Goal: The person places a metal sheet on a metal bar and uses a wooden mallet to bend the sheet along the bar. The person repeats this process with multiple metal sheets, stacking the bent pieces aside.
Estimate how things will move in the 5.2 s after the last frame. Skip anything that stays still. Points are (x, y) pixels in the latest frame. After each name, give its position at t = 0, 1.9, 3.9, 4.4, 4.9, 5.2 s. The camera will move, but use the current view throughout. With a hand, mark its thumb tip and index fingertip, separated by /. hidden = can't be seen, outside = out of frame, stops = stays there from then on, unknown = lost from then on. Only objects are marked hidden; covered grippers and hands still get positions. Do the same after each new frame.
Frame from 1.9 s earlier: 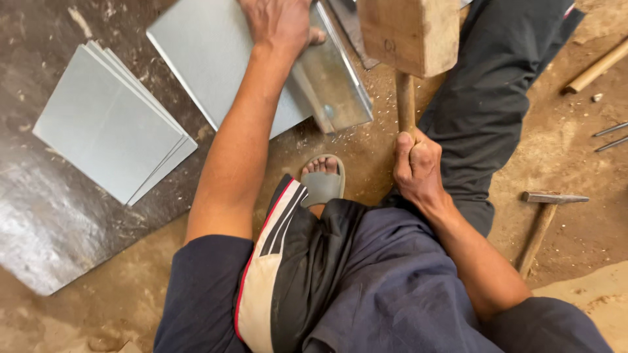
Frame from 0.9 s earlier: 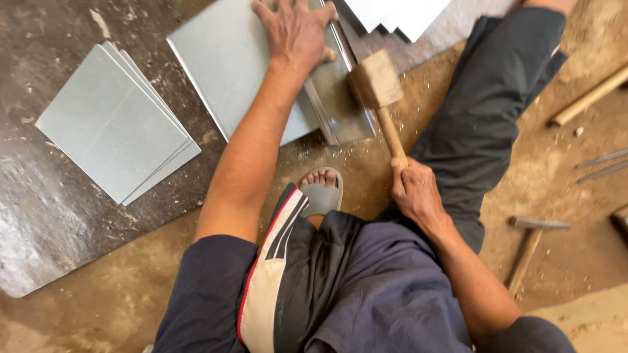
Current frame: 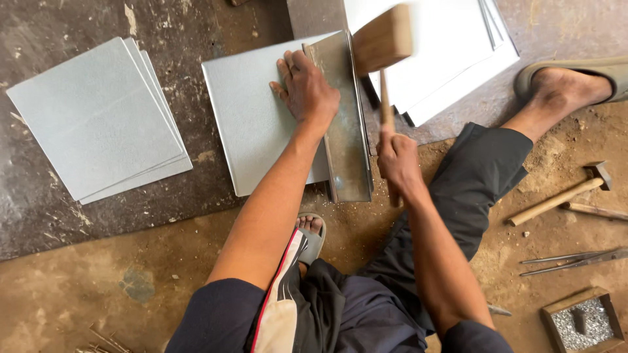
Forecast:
wooden mallet: (383, 47) (397, 146) (418, 158) stops
steel angle bar: (341, 120) (343, 126) (326, 127) (334, 126) (337, 132) (339, 128)
square metal sheet with folded edges: (277, 116) (274, 114) (329, 115) (285, 116) (285, 119) (282, 113)
left hand: (318, 84)/(297, 56) (317, 83)/(306, 63) (309, 125)/(293, 88) (320, 119)/(297, 74) (346, 145)/(369, 106) (343, 141)/(358, 109)
right hand: (386, 129)/(382, 158) (395, 209)/(394, 222) (387, 136)/(396, 132) (351, 146)/(354, 137) (379, 171)/(394, 159) (399, 196)/(410, 200)

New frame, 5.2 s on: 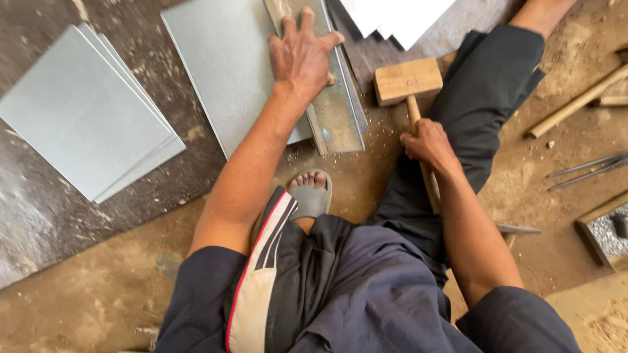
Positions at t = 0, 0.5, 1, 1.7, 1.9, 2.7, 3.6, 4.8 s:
wooden mallet: (408, 84) outside outside outside outside outside (435, 38) (398, 60)
steel angle bar: (322, 71) (315, 56) (316, 55) (316, 53) (314, 53) (315, 55) (321, 66) (324, 66)
square metal sheet with folded edges: (257, 67) (254, 54) (255, 58) (255, 56) (253, 55) (253, 56) (248, 64) (245, 63)
left hand: (330, 84)/(339, 42) (329, 72)/(333, 26) (331, 69)/(331, 32) (333, 69)/(331, 29) (332, 68)/(329, 32) (327, 56)/(331, 24) (289, 40)/(251, 9) (291, 41)/(254, 9)
right hand: (404, 133)/(418, 134) (388, 52)/(378, 82) (363, 32)/(361, 71) (366, 39)/(366, 80) (368, 60)/(369, 97) (355, 44)/(367, 75) (406, 127)/(396, 155) (393, 151)/(393, 168)

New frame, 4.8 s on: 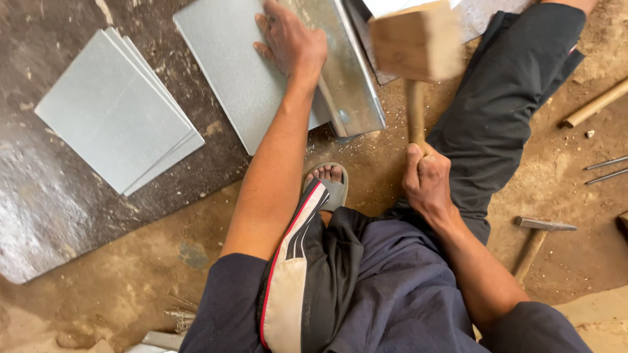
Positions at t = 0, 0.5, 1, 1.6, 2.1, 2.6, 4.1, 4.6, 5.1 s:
wooden mallet: (416, 47) outside outside (342, 71) (428, 83) stops
steel angle bar: (339, 57) (332, 47) (329, 41) (297, 58) (304, 63) (251, 38) (322, 82) (332, 79) (340, 77)
square metal sheet with folded edges: (261, 57) (264, 55) (269, 49) (292, 44) (292, 44) (350, 23) (274, 75) (275, 77) (280, 81)
left hand: (306, 32)/(268, 1) (306, 32)/(272, 3) (309, 34)/(273, 4) (253, 54)/(255, 23) (286, 57)/(259, 26) (241, 65)/(198, 24) (297, 68)/(259, 22) (310, 63)/(275, 12) (342, 60)/(359, 28)
right hand: (411, 143)/(411, 160) (405, 99)/(407, 125) (394, 51)/(399, 84) (391, 143)/(395, 175) (377, 66)/(390, 61) (355, 104)/(363, 116) (344, 56)/(345, 70) (339, 57)/(347, 77) (416, 97)/(429, 97)

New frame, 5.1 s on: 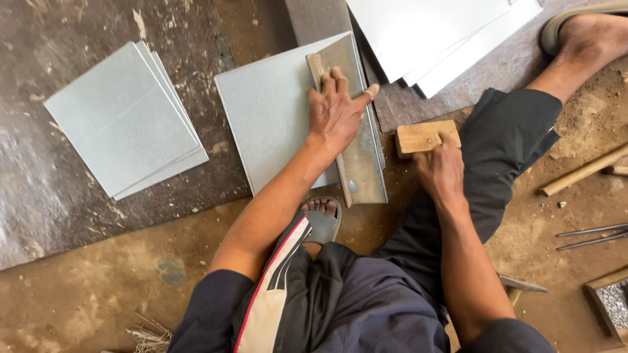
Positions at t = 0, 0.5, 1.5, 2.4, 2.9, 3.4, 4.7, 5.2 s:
wooden mallet: (427, 139) (424, 145) (397, 18) (380, 29) (373, 30) (393, 67) (414, 127) (402, 132)
steel angle bar: (349, 122) (352, 113) (351, 113) (352, 112) (347, 114) (343, 105) hidden (350, 116)
square metal sheet with folded edges: (292, 116) (291, 105) (290, 104) (293, 104) (298, 106) (294, 98) hidden (282, 101)
left hand: (354, 108)/(373, 84) (353, 87)/(367, 76) (354, 92)/(363, 84) (363, 105)/(368, 89) (338, 78)/(324, 42) (334, 75)/(303, 45) unknown
right hand: (415, 151)/(427, 152) (425, 177)/(433, 174) (394, 92)/(392, 128) (390, 117)/(396, 144) (391, 111)/(394, 110) (412, 134)/(402, 158) (420, 202)/(410, 225) (407, 204)/(404, 224)

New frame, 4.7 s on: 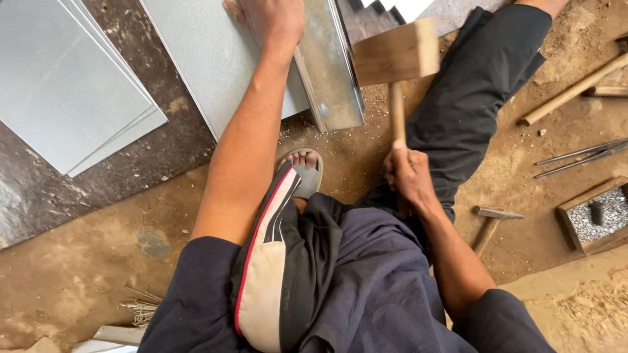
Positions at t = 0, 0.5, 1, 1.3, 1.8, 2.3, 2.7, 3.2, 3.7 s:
wooden mallet: (395, 57) (382, 64) (396, 55) (367, 24) outside outside (336, 54) (411, 56) (411, 56)
steel angle bar: hidden (322, 52) (324, 47) (321, 41) (313, 30) (302, 29) (275, 40) (185, 123) (201, 204)
square metal sheet with folded edges: hidden (240, 40) (241, 39) (241, 37) (239, 34) (250, 30) (250, 30) (250, 30) (225, 43)
right hand: (405, 144)/(395, 169) (391, 147)/(389, 169) (390, 137)/(389, 156) (384, 115)/(384, 141) (373, 71)/(379, 103) (409, 73)/(388, 108) (378, 137)/(379, 171) (367, 99)/(378, 72) (307, 86)/(311, 79)

